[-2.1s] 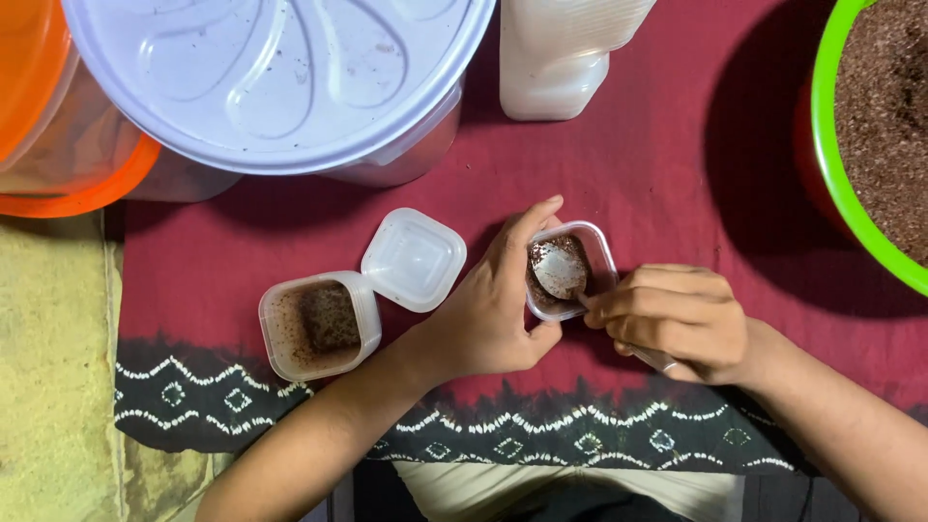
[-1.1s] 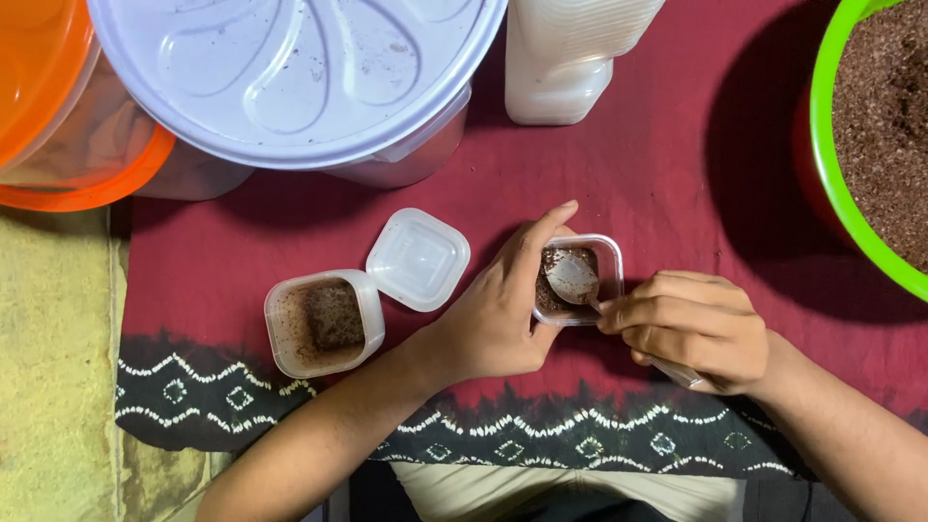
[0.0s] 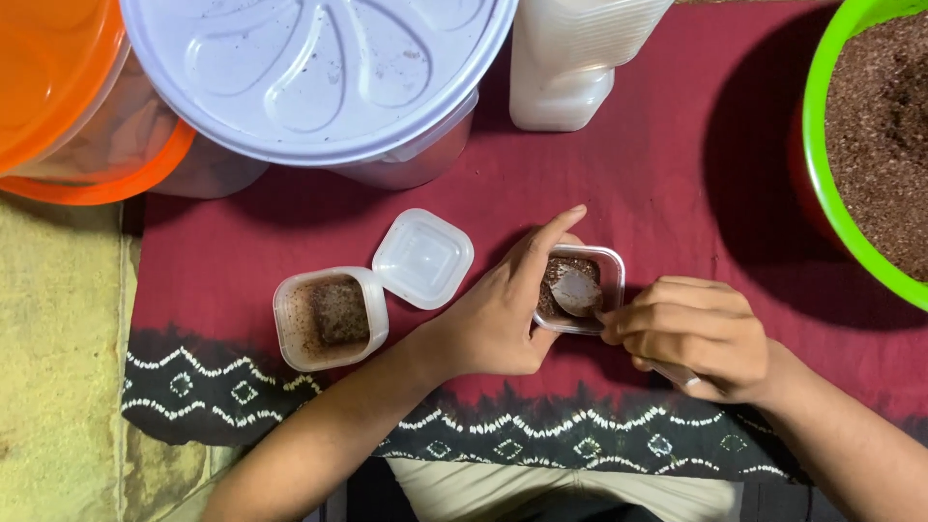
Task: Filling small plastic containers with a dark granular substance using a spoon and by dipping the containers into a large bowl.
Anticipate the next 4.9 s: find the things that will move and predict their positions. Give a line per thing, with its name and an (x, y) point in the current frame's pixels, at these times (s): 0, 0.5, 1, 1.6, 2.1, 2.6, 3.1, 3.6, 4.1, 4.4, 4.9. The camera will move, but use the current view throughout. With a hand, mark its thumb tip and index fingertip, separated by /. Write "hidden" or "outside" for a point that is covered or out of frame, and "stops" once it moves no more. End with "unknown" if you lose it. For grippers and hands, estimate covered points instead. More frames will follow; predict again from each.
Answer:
small clear square plastic container: (579, 289) (578, 288) (583, 284) (584, 282) (589, 287) (590, 288) (590, 289) (589, 293) (586, 293) (595, 278) (854, 196)
metal spoon: (610, 323) (610, 325) (615, 317) (623, 313) (617, 315) (611, 324) (613, 323) (621, 321) (668, 304) (750, 322) outside
left hand: (559, 324)/(577, 211) (563, 328)/(576, 209) (578, 327)/(572, 210) (572, 329)/(593, 229) (579, 333)/(592, 232) (581, 329)/(591, 232) (553, 331)/(587, 240) (578, 324)/(571, 254) (606, 334)/(568, 258) (620, 328)/(578, 243) (879, 251)/(841, 135)
right hand: (632, 361)/(633, 351) (628, 368)/(629, 356) (647, 354)/(631, 350) (628, 330)/(622, 325) (625, 326)/(617, 320) (614, 334)/(601, 328) (625, 340)/(602, 328) (621, 341)/(608, 337) (662, 317)/(649, 307) (737, 348)/(705, 333) outside

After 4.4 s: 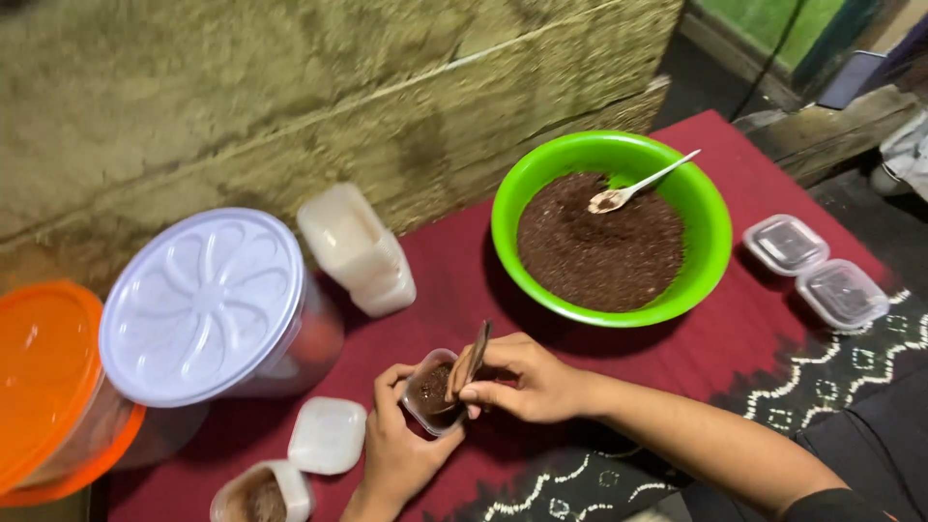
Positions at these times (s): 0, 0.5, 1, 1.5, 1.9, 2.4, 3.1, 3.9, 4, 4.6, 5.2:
small clear square plastic container: (436, 391) (515, 289) (580, 207) (581, 220) (582, 221) (579, 226) (581, 222) (535, 314) (518, 335) (456, 404) (462, 401)
metal spoon: (468, 377) (673, 175) (698, 186) (682, 194) (683, 203) (699, 198) (722, 185) (608, 311) (595, 329) (504, 392) (501, 406)
left hand: (471, 419)/(414, 373) (551, 309)/(487, 267) (606, 231)/(554, 188) (599, 243)/(553, 199) (603, 240)/(555, 200) (595, 251)/(549, 206) (598, 248)/(551, 200) (563, 343)/(500, 290) (545, 361)/(484, 310) (479, 433)/(438, 366) (484, 426)/(456, 370)
right hand: (461, 394)/(456, 394) (683, 167)/(672, 164) (699, 175)/(693, 169) (690, 185)/(681, 179) (689, 197)/(683, 195) (711, 181)/(713, 197) (735, 162)/(720, 174) (629, 330)/(615, 323) (627, 344)/(611, 341) (515, 394)/(509, 388) (508, 426)/(509, 415)

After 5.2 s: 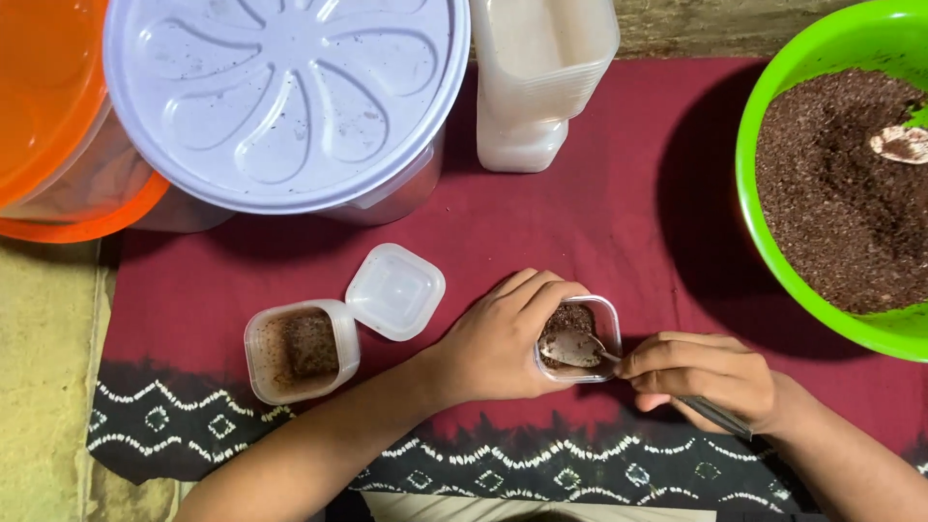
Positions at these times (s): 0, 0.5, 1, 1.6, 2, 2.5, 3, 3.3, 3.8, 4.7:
left hand: (591, 377)/(589, 300) (597, 372)/(589, 302) (585, 366)/(592, 292) (587, 365)/(591, 292) (580, 371)/(599, 295) (580, 374)/(605, 296) (569, 376)/(601, 277) (569, 369)/(597, 261) (563, 377)/(597, 270) (562, 374)/(599, 276)
right hand: (636, 402)/(640, 387) (634, 389)/(642, 380) (604, 389)/(608, 378) (613, 405)/(611, 388) (611, 400)/(611, 381) (626, 418)/(621, 400) (627, 419)/(616, 395) (655, 432)/(609, 397) (653, 439)/(609, 402) (646, 446)/(605, 408)

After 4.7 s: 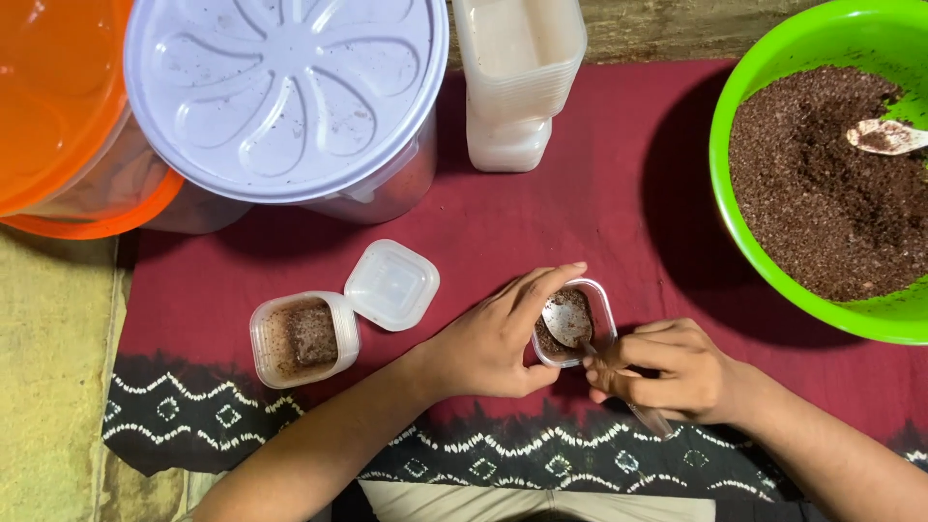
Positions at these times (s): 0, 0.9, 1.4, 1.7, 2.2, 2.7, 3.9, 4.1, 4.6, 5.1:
small clear square plastic container: (573, 322) (568, 328) (567, 324) (573, 319) (569, 313) (569, 314) (667, 278) (708, 242) (922, 156) (880, 163)
metal spoon: (602, 362) (610, 354) (605, 354) (603, 362) (612, 353) (614, 353) outside outside outside outside
left hand: (551, 360)/(581, 264) (536, 353)/(578, 262) (552, 352)/(571, 257) (571, 367)/(570, 240) (544, 358)/(556, 238) (558, 354)/(560, 238) (686, 329)/(642, 201) (731, 297)/(690, 182) (923, 211)/(916, 91) (875, 220)/(873, 104)
right hand: (623, 418)/(589, 389) (614, 386)/(598, 376) (644, 406)/(596, 381) (650, 421)/(593, 393) (641, 406)/(599, 378) (643, 392)/(604, 378) outside outside outside outside

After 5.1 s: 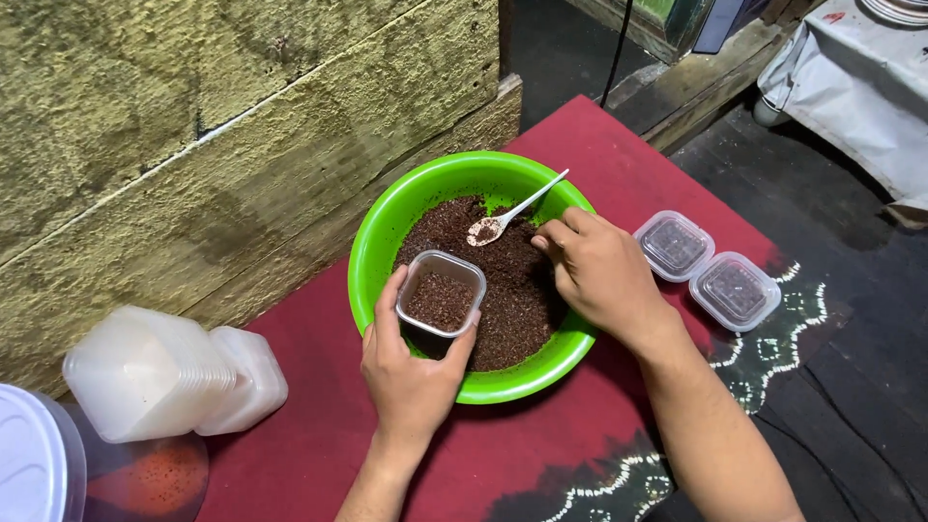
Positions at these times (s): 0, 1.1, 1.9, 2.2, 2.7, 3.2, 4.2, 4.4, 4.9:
small clear square plastic container: (439, 293) (429, 295) (436, 316) (460, 319) (416, 382) outside outside stops
metal spoon: (548, 246) (550, 253) (566, 239) (561, 247) (491, 374) (393, 509) outside outside outside
left hand: (471, 320)/(401, 271) (462, 320)/(389, 272) (473, 343)/(398, 289) (497, 343)/(431, 291) (456, 413)/(372, 351) outside/(307, 520) outside/(318, 497) outside/(315, 495) outside/(313, 494)
right hand: (542, 245)/(546, 242) (550, 224)/(547, 233) (594, 192)/(578, 194) (584, 204)/(575, 203) (531, 422)/(522, 390) (420, 491)/(399, 479) outside outside outside

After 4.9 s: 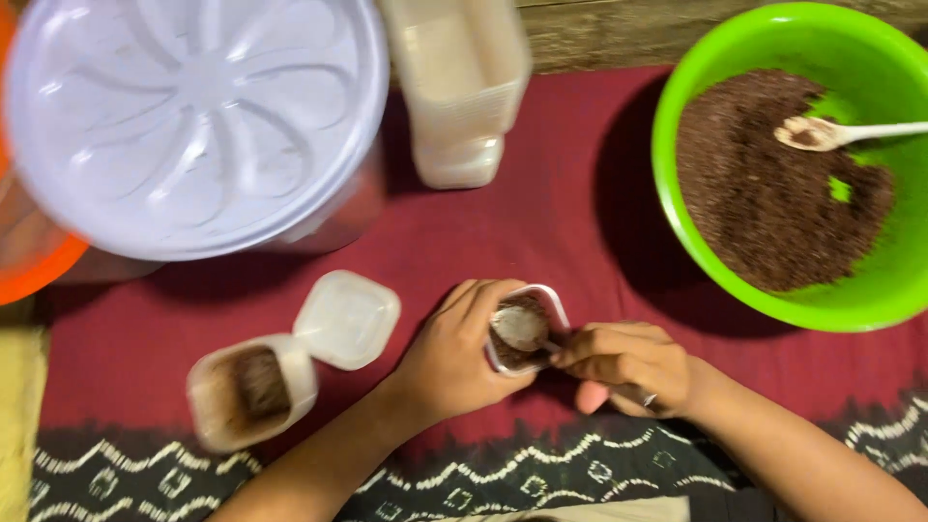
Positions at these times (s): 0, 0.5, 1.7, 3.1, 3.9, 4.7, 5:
metal spoon: (566, 354) (576, 364) (571, 375) (575, 371) (555, 371) (560, 371) (545, 374)
left hand: (533, 360)/(526, 286) (547, 354)/(535, 291) (544, 352)/(527, 287) (535, 375)/(534, 293) (519, 371)/(525, 267) (516, 375)/(511, 266) (513, 373)/(513, 265)
right hand: (572, 402)/(569, 380) (570, 422)/(585, 397) (597, 452)/(593, 414) (578, 428)/(574, 402) (555, 425)/(564, 404) (572, 434)/(562, 398) (550, 432)/(558, 408)

